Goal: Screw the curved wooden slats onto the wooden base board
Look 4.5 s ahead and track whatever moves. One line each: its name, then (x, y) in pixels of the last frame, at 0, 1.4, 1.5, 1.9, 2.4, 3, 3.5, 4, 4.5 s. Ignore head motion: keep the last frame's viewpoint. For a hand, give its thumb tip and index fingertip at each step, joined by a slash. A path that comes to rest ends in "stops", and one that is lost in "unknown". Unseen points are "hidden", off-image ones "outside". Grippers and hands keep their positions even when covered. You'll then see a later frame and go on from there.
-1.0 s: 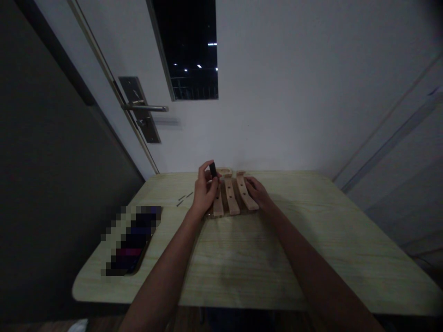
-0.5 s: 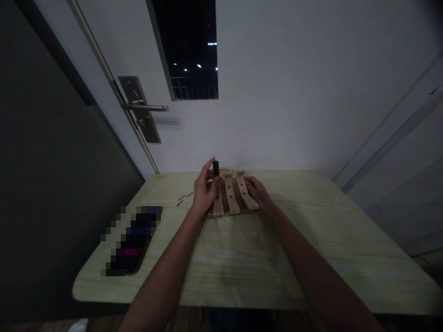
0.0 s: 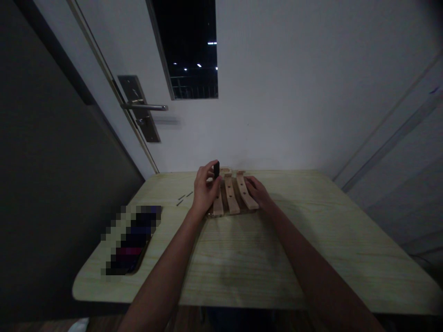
left hand: (221, 178)/(216, 163) (221, 178)/(214, 161) (219, 177)/(212, 161) (221, 178)/(216, 160) (218, 176)/(213, 160) (218, 178)/(210, 158) (221, 178)/(214, 161) (216, 177)/(207, 158) (215, 176)/(208, 160)

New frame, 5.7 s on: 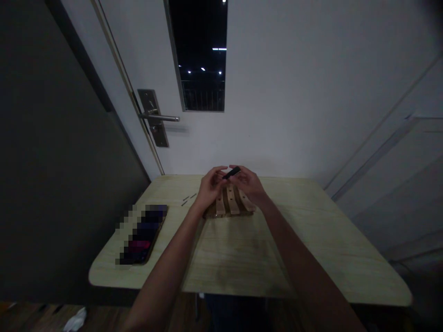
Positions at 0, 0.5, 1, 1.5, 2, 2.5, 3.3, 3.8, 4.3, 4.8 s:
black-handled screwdriver: (230, 173) (225, 185) (224, 193) (231, 185) (235, 182) (233, 179) (228, 179) (226, 179) (224, 179) (222, 179)
left hand: (228, 180)/(228, 169) (186, 200)/(192, 193) (181, 207)/(186, 206) (207, 196)/(211, 193) (218, 196)/(221, 193) (219, 198)/(218, 197) (219, 198)/(219, 198) (218, 199)/(220, 194) stops
right hand: (230, 178)/(229, 168) (218, 187)/(218, 187) (220, 195)/(219, 195) (225, 185)/(228, 192) (229, 182)/(230, 184) (226, 182)/(228, 181) (225, 182)/(223, 173) (222, 183)/(221, 174) (223, 181)/(217, 171) (222, 180)/(216, 171)

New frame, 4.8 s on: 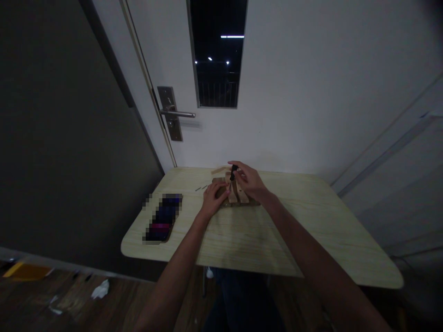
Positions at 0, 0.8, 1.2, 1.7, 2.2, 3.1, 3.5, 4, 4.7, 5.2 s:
right hand: (234, 173)/(228, 164) (233, 174)/(227, 164) (229, 175)/(226, 166) (230, 175)/(227, 169) (230, 175)/(222, 169) (231, 179)/(221, 169) (232, 179)/(222, 170) stops

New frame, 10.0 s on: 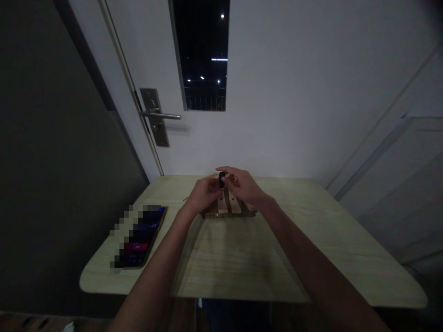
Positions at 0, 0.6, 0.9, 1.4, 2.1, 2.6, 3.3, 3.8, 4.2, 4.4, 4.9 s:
black-handled screwdriver: (221, 179) (227, 178) (227, 181) (226, 177) (225, 176) (225, 176) (226, 193) (226, 200) (229, 195) (229, 195) (228, 199)
wooden base board with curved slats: (228, 201) (228, 201) (228, 201) (226, 200) (225, 199) (225, 195) (211, 186) (213, 186) stops
small metal screw: hidden (222, 196) (222, 196) (221, 196) (220, 195) (221, 194) (211, 189) (214, 192) stops
left hand: (222, 191)/(223, 190) (212, 186)/(218, 185) (209, 192)/(214, 192) (209, 192)/(214, 192) (211, 188)/(204, 186) (210, 183)/(201, 178) (196, 180)/(186, 175) (200, 181)/(189, 175) stops
right hand: (223, 179)/(216, 173) (220, 179)/(224, 178) (225, 181)/(216, 174) (218, 176)/(225, 180) (220, 174)/(223, 179) (219, 175)/(222, 179) (230, 197)/(226, 190) (223, 203)/(229, 203) (230, 200)/(229, 194) (231, 200)/(230, 196) (226, 203)/(227, 196)

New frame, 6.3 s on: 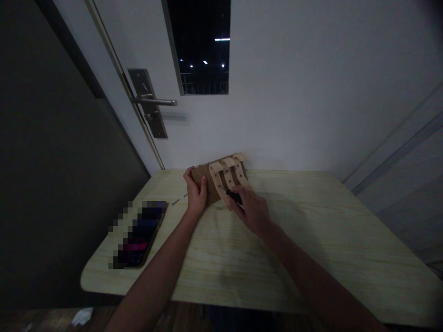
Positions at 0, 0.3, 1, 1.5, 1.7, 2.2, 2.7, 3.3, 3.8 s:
black-handled screwdriver: (233, 196) (235, 194) (236, 195) (242, 191) (240, 192) (239, 198) (239, 197) (239, 195) (241, 194)
left hand: (205, 176)/(193, 167) (206, 177)/(193, 168) (214, 182)/(195, 166) (219, 185)/(197, 167) (219, 184)/(197, 167) (221, 185)/(199, 168) stops
right hand: (230, 198)/(231, 194) (234, 198)/(235, 194) (234, 200)/(234, 191) (240, 189)/(246, 191) (237, 194)/(242, 189) (235, 195)/(239, 194) (234, 197)/(238, 194) (236, 197)/(240, 192) (237, 193)/(243, 194)

